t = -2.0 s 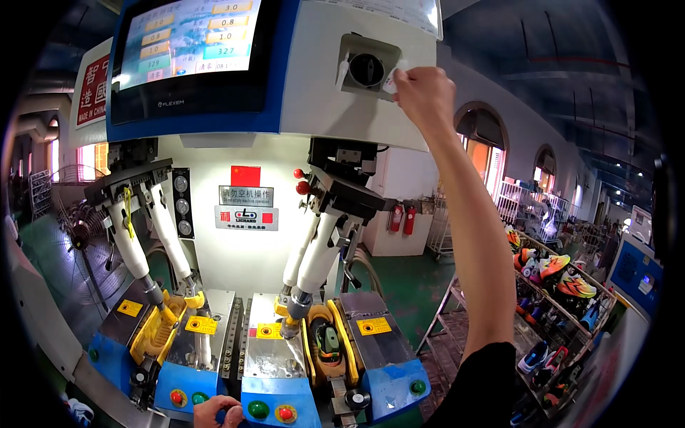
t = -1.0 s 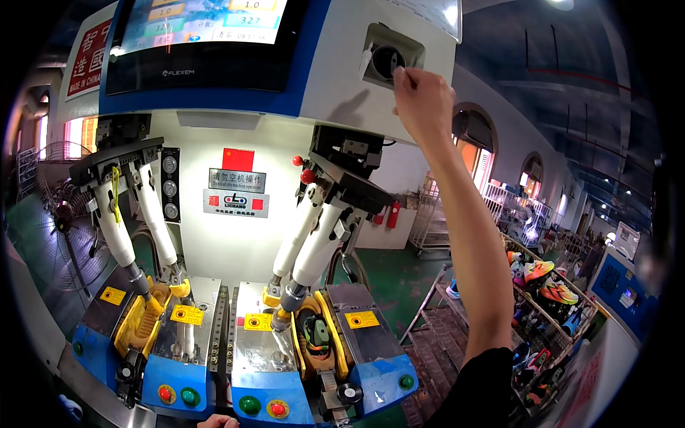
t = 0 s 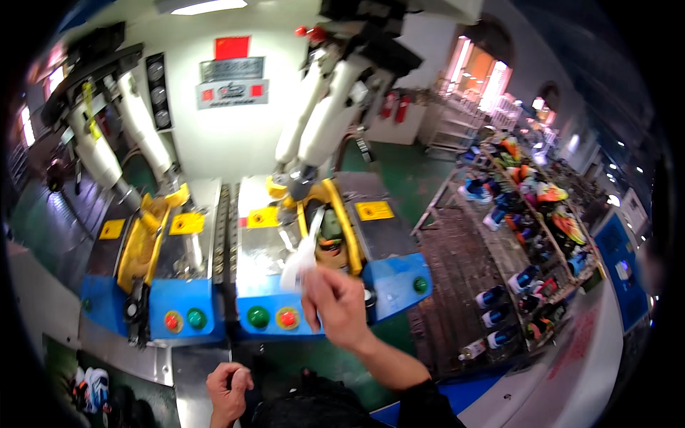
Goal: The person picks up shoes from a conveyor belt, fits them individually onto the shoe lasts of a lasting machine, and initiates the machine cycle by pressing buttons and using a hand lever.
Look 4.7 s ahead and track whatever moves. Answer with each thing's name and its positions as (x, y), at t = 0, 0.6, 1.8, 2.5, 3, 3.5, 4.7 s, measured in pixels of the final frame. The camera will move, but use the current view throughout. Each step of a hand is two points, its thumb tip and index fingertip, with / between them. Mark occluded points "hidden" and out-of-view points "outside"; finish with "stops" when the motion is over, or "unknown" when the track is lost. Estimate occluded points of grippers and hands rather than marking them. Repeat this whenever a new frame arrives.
small white glue bottle: (301, 260) (210, 407) hidden hidden hidden hidden hidden
black sneaker with green and orange trim: hidden (143, 427) (143, 427) (143, 427) (143, 427) outside (144, 252)
left hand: (243, 371)/(243, 370) (207, 416)/(213, 411) outside outside unknown
right hand: (308, 277)/(293, 283) (211, 398)/(196, 384) (268, 331)/(273, 328) outside outside outside (148, 238)/(151, 239)

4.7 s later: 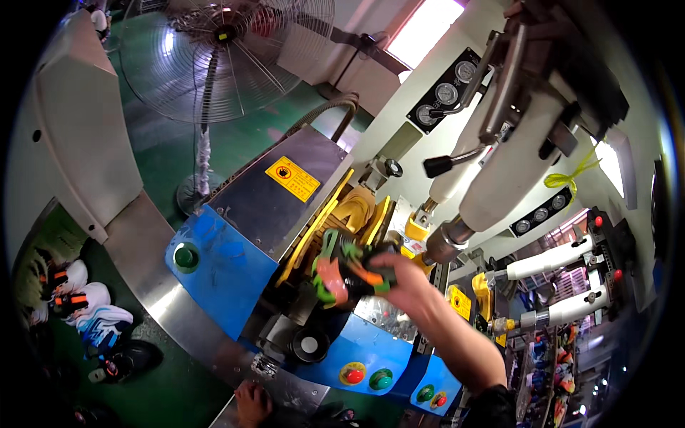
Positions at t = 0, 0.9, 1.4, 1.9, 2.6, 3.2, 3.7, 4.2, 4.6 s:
black sneaker with green and orange trim: (351, 270) (345, 230) stops
black sneaker with green and orange trim: hidden hidden (481, 335) (481, 335) (481, 335) (481, 335) (481, 335) (481, 335) (467, 327)
left hand: (266, 394)/(259, 384) (269, 395)/(260, 387) (266, 399)/(259, 391) (283, 412)/(279, 410) unknown
right hand: (373, 260)/(368, 258) (348, 227)/(364, 220) (338, 227)/(361, 217) (354, 399)/(367, 372) outside unknown

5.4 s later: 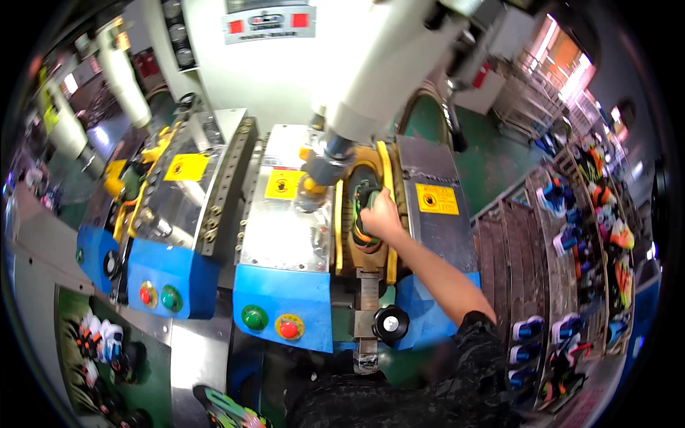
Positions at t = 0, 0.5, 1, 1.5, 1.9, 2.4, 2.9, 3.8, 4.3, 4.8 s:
black sneaker with green and orange trim: (230, 410) (241, 377) (224, 398) (195, 416) (180, 415) outside hidden hidden hidden hidden
black sneaker with green and orange trim: (132, 361) (132, 361) (132, 361) (132, 361) (132, 361) (132, 361) (132, 361) (132, 361) (137, 374) outside
left hand: (232, 418)/(227, 402) (224, 397)/(223, 387) (220, 424)/(210, 406) outside outside outside outside outside outside outside/(128, 420)
right hand: (368, 210)/(381, 191) (350, 231)/(367, 200) (225, 371)/(216, 353) (228, 406)/(212, 378) (193, 427)/(186, 405) outside unknown

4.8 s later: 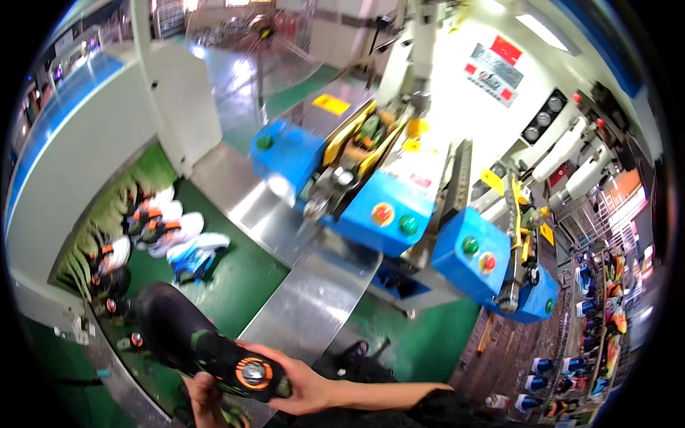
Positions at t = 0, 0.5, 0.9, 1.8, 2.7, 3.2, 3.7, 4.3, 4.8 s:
black sneaker with green and orange trim: (369, 133) (369, 133) (374, 133) (271, 286) (305, 303) (222, 396) (211, 381) hidden hidden
black sneaker with green and orange trim: (209, 348) (397, 265) (405, 219) (368, 132) (370, 118) stops
black sneaker with green and orange trim: (153, 341) (153, 341) (153, 341) (153, 341) (153, 341) (153, 341) (144, 339) (184, 365) (509, 316)
left hand: (209, 370)/(206, 333) (350, 178)/(329, 150) (369, 127)/(371, 121) (256, 312)/(245, 301) (301, 324)/(290, 308) (243, 404)/(220, 402) (242, 399)/(215, 392) (173, 363)/(189, 338) (479, 317)/(461, 293)
right hand: (266, 392)/(248, 340) (419, 307)/(422, 279) (420, 254)/(426, 240) (373, 127)/(384, 122) (384, 274)/(390, 247) (320, 316)/(315, 306) (150, 348)/(146, 328) (227, 358)/(205, 310) (512, 337)/(507, 324)

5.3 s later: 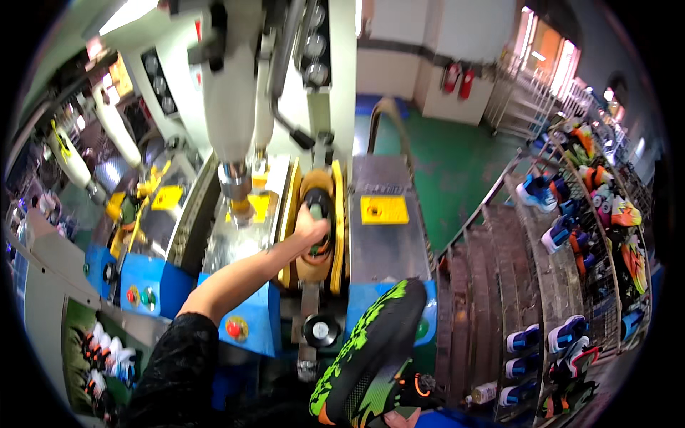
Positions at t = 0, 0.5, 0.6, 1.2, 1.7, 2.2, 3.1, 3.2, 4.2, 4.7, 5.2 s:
black sneaker with green and orange trim: hidden hidden hidden hidden hidden outside (148, 422) (152, 427) hidden hidden hidden
black sneaker with green and orange trim: (317, 225) (156, 334) (154, 362) (190, 384) (189, 381) (146, 424) hidden hidden hidden hidden hidden
black sneaker with green and orange trim: (369, 358) (320, 265) (316, 231) (306, 228) (305, 219) stops
blue and white sneaker: (124, 367) (124, 367) (124, 367) (124, 367) (124, 367) (124, 367) (124, 367) (124, 367) (124, 367) (124, 367) (124, 387)
left hand: (324, 223)/(315, 207) (172, 377)/(185, 334) (172, 399)/(174, 372) (190, 412)/(188, 409) (182, 404)/(186, 395) outside outside/(138, 417) outside/(139, 418) unknown
right hand: (402, 408)/(416, 382) (355, 263)/(348, 259) (326, 213)/(324, 213) (305, 222)/(324, 206) (185, 312)/(180, 289) (208, 419)/(199, 409) outside outside unknown

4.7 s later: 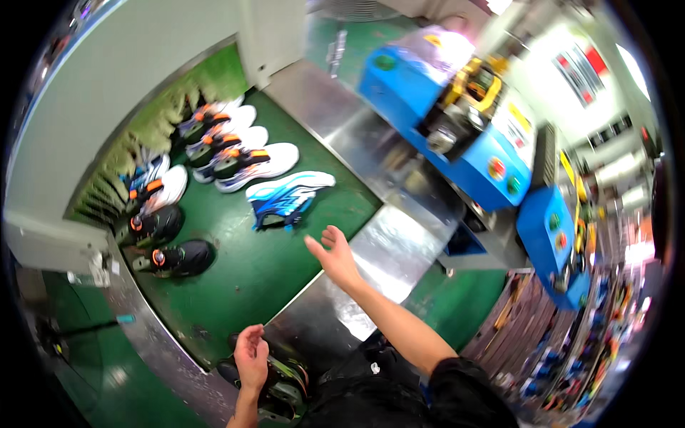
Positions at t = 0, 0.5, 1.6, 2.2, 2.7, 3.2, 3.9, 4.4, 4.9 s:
black sneaker with green and orange trim: hidden hidden (511, 75) (457, 32) (364, 193) (409, 163) hidden hidden hidden
blue and white sneaker: (288, 198) (279, 211) (512, 181) (497, 105) (471, 89) (469, 87) (480, 74) (468, 87) (468, 87)
metal adjustment handle: (440, 141) (440, 141) (440, 141) (440, 141) (440, 141) (440, 141) (425, 146) (430, 143) (430, 142)
left hand: (267, 343)/(264, 328) (251, 308)/(227, 290) (476, 91)/(459, 68) (384, 74)/(380, 58) (349, 229)/(326, 221) (400, 204)/(380, 176) (419, 161)/(411, 144) (423, 163)/(415, 142) (423, 159)/(416, 141)
right hand: (311, 240)/(330, 231) (293, 219)/(301, 227) (525, 226)/(525, 195) (502, 100)/(493, 105) (475, 76)/(482, 81) (475, 76)/(483, 76) (425, 91)/(429, 74) (466, 84)/(482, 86) (463, 85)/(477, 83)

